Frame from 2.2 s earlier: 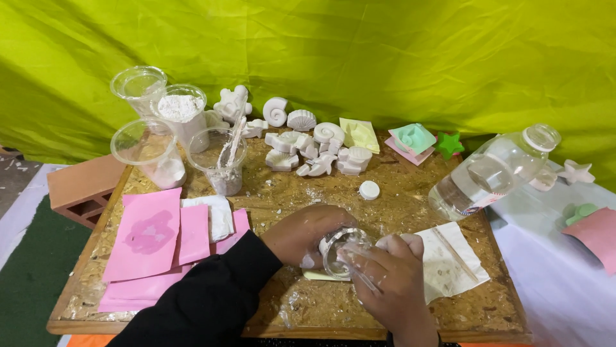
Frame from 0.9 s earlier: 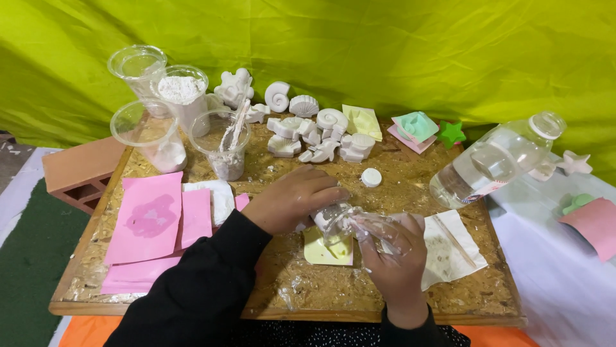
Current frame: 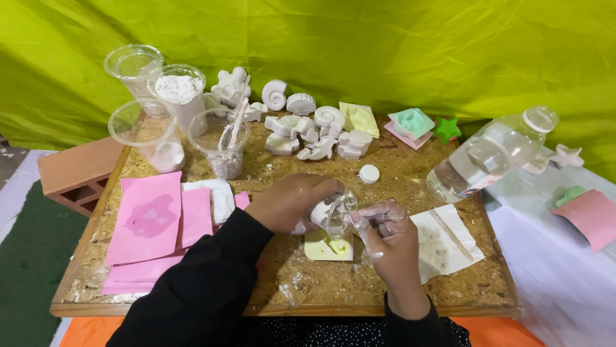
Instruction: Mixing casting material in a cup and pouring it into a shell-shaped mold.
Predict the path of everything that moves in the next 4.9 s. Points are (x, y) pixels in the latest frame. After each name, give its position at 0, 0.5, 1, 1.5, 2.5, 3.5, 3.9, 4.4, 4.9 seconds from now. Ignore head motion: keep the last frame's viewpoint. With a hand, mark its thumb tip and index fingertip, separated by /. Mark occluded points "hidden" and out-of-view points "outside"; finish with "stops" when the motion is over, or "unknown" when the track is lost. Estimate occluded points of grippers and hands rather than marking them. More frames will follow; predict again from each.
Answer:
small clear plastic cup of plaster mix: (333, 212) (328, 199) (313, 181) (311, 184) (316, 182) (314, 176) (305, 169) (311, 174) (311, 173)
clear plastic spoon: (354, 215) (360, 210) (367, 229) (360, 235) (348, 241) (354, 232) (342, 223) (355, 216) (350, 220)
yellow silicone shell mold: (329, 245) (329, 245) (329, 245) (324, 235) (328, 232) (333, 228) (328, 219) stops
left hand: (320, 228)/(338, 195) (325, 224)/(336, 180) (316, 207)/(324, 174) (320, 205)/(325, 176) (325, 202)/(327, 162) (326, 198)/(328, 162) (318, 186)/(305, 149) (321, 194)/(320, 167) (322, 192)/(320, 159)
right hand: (353, 217)/(358, 215) (387, 213)/(395, 212) (396, 235)/(401, 231) (380, 247)/(383, 241) (361, 255)/(357, 244) (375, 256)/(369, 239) (359, 238)/(351, 223) (372, 235)/(378, 216) (371, 243)/(365, 231)

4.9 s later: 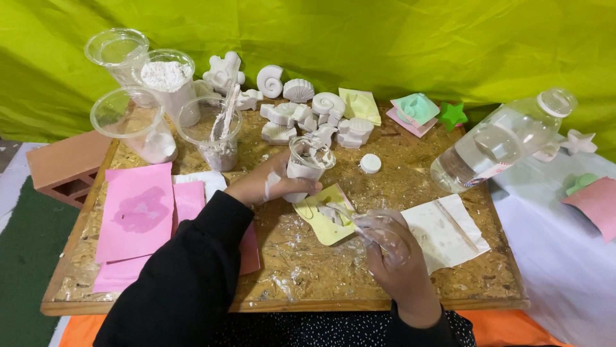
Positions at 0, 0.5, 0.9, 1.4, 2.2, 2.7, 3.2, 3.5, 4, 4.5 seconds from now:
small clear plastic cup of plaster mix: (307, 166) (308, 167) (310, 168) (310, 168) (334, 209) (339, 219) (340, 217) (345, 220) (344, 219) (348, 228)
clear plastic spoon: (349, 215) (351, 220) (342, 223) (344, 225) (349, 215) (349, 229) (355, 223) (369, 226) (366, 219) (370, 225)
left hand: (319, 186)/(317, 151) (319, 189)/(318, 153) (321, 190)/(322, 148) (319, 191)/(321, 156) (313, 213)/(344, 184) (322, 211)/(348, 194) (328, 197)/(352, 193) (332, 197)/(357, 196) (328, 221)/(357, 192) (338, 221)/(362, 200)
right hand: (371, 239)/(364, 227) (370, 243)/(366, 228) (358, 243)/(354, 227) (367, 241)/(359, 228) (365, 229)/(364, 232) (363, 234)/(366, 246) (370, 237)/(372, 226) (361, 228)/(367, 222) (362, 236)/(385, 215) (365, 226)/(376, 223)

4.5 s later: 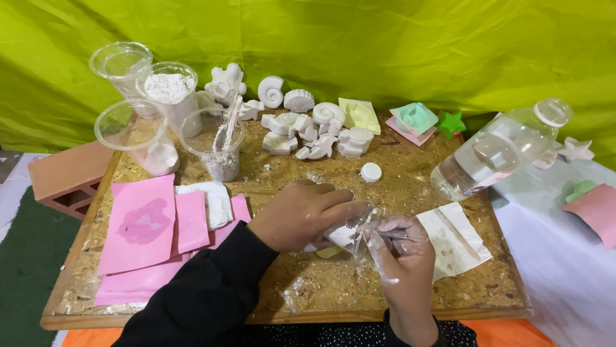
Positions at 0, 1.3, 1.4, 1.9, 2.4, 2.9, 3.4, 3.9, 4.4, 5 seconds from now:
small clear plastic cup of plaster mix: (350, 234) (306, 191) (304, 190) (305, 188) (306, 189) (308, 188) stops
clear plastic spoon: (372, 231) (367, 222) (367, 221) (356, 219) (353, 222) (354, 227) (354, 226) (356, 227) (355, 231) (362, 232)
left hand: (340, 227)/(364, 207) (314, 211)/(320, 189) (312, 208)/(318, 196) (315, 207)/(322, 188) (313, 209)/(317, 192) (315, 209)/(324, 189) (316, 211)/(322, 199) (317, 211)/(322, 198) (316, 211)/(315, 197) (316, 211)/(323, 194)
right hand: (367, 233)/(378, 230) (384, 227)/(398, 221) (382, 228)/(397, 220) (372, 233)/(375, 227) (374, 241)/(369, 229) (371, 245)/(364, 240) (375, 246)/(368, 239) (384, 246)/(370, 246) (382, 250)/(369, 246) (390, 250)/(379, 243)

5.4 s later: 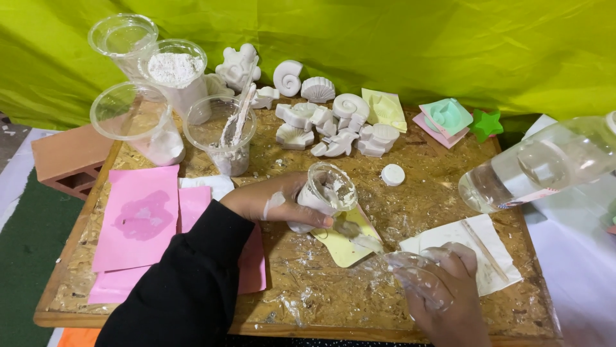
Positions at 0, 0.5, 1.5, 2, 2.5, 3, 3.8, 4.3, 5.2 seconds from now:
small clear plastic cup of plaster mix: (325, 194) (326, 196) (325, 194) (327, 196) (335, 215) (355, 239) (362, 251) (359, 253) (359, 233)
clear plastic spoon: (379, 250) (366, 246) (365, 241) (399, 234) (351, 230) (367, 251) (366, 260) (367, 267) (379, 249)
left hand: (329, 225)/(337, 201) (330, 229)/(331, 208) (325, 227)/(339, 185) (329, 232)/(343, 197) (319, 246)/(349, 185) (322, 233)/(372, 207) (358, 218)/(382, 221) (362, 221)/(378, 224) (325, 209)/(382, 204)
right hand: (411, 279)/(401, 272) (393, 262)/(383, 253) (390, 261)/(385, 263) (421, 257)/(437, 259) (379, 251)/(366, 253) (390, 264)/(378, 257) (390, 273)/(362, 271) (376, 270)/(363, 268) (399, 255)/(406, 250)

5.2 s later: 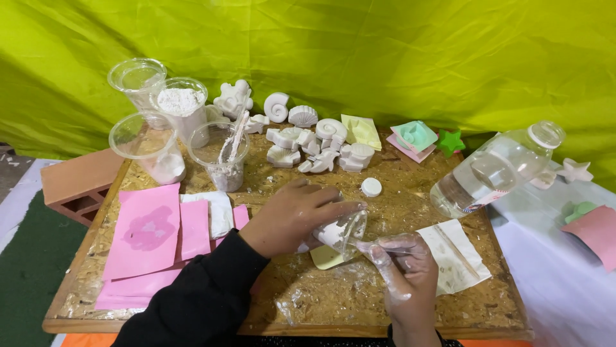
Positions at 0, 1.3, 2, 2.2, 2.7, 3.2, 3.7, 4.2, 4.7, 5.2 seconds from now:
small clear plastic cup of plaster mix: (341, 230) (304, 195) (307, 196) stops
left hand: (312, 213)/(357, 204) (311, 217)/(318, 193) (315, 218)/(323, 190) (314, 219)/(321, 189) (314, 220)/(326, 187) (315, 222)/(323, 186) (314, 221)/(320, 183) (313, 221)/(325, 192) stops
right hand: (376, 249)/(382, 244) (381, 263)/(384, 248) (379, 267)/(374, 254) (383, 269)/(389, 252) (393, 278)/(410, 260) (393, 272)/(393, 260) (389, 287)/(401, 260) (398, 286)/(407, 260) (389, 274)/(384, 269) (372, 271)/(362, 265)

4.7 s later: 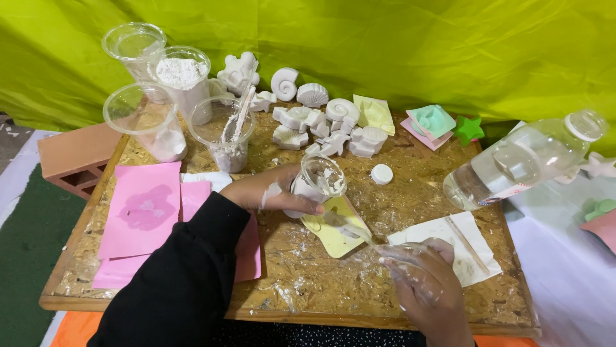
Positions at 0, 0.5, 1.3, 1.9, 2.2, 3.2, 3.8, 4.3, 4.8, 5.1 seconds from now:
small clear plastic cup of plaster mix: (317, 184) (318, 185) (317, 189) (305, 158) (301, 163) (306, 167) stops
clear plastic spoon: (371, 243) (360, 240) (303, 178) (298, 143) (290, 149) (295, 155) stops
yellow silicone shell mold: (337, 227) (337, 227) (337, 227) (337, 226) (343, 227) (348, 225) (348, 219) (345, 219) stops
left hand: (321, 212)/(332, 183) (320, 213)/(332, 178) (316, 225)/(321, 201) (319, 180)/(310, 141) (316, 201)/(298, 162) (311, 230)/(310, 236) (314, 225)/(311, 234) (309, 227)/(305, 235) (301, 218)/(299, 230) (302, 220)/(294, 231)
right hand: (398, 268)/(393, 263) (380, 264)/(370, 258) (388, 225)/(391, 201) (366, 231)/(364, 207) (374, 217)/(370, 192) (380, 214)/(355, 207) (388, 214)/(354, 209) (381, 212)/(353, 208) (378, 213)/(352, 207) (380, 212)/(356, 204)

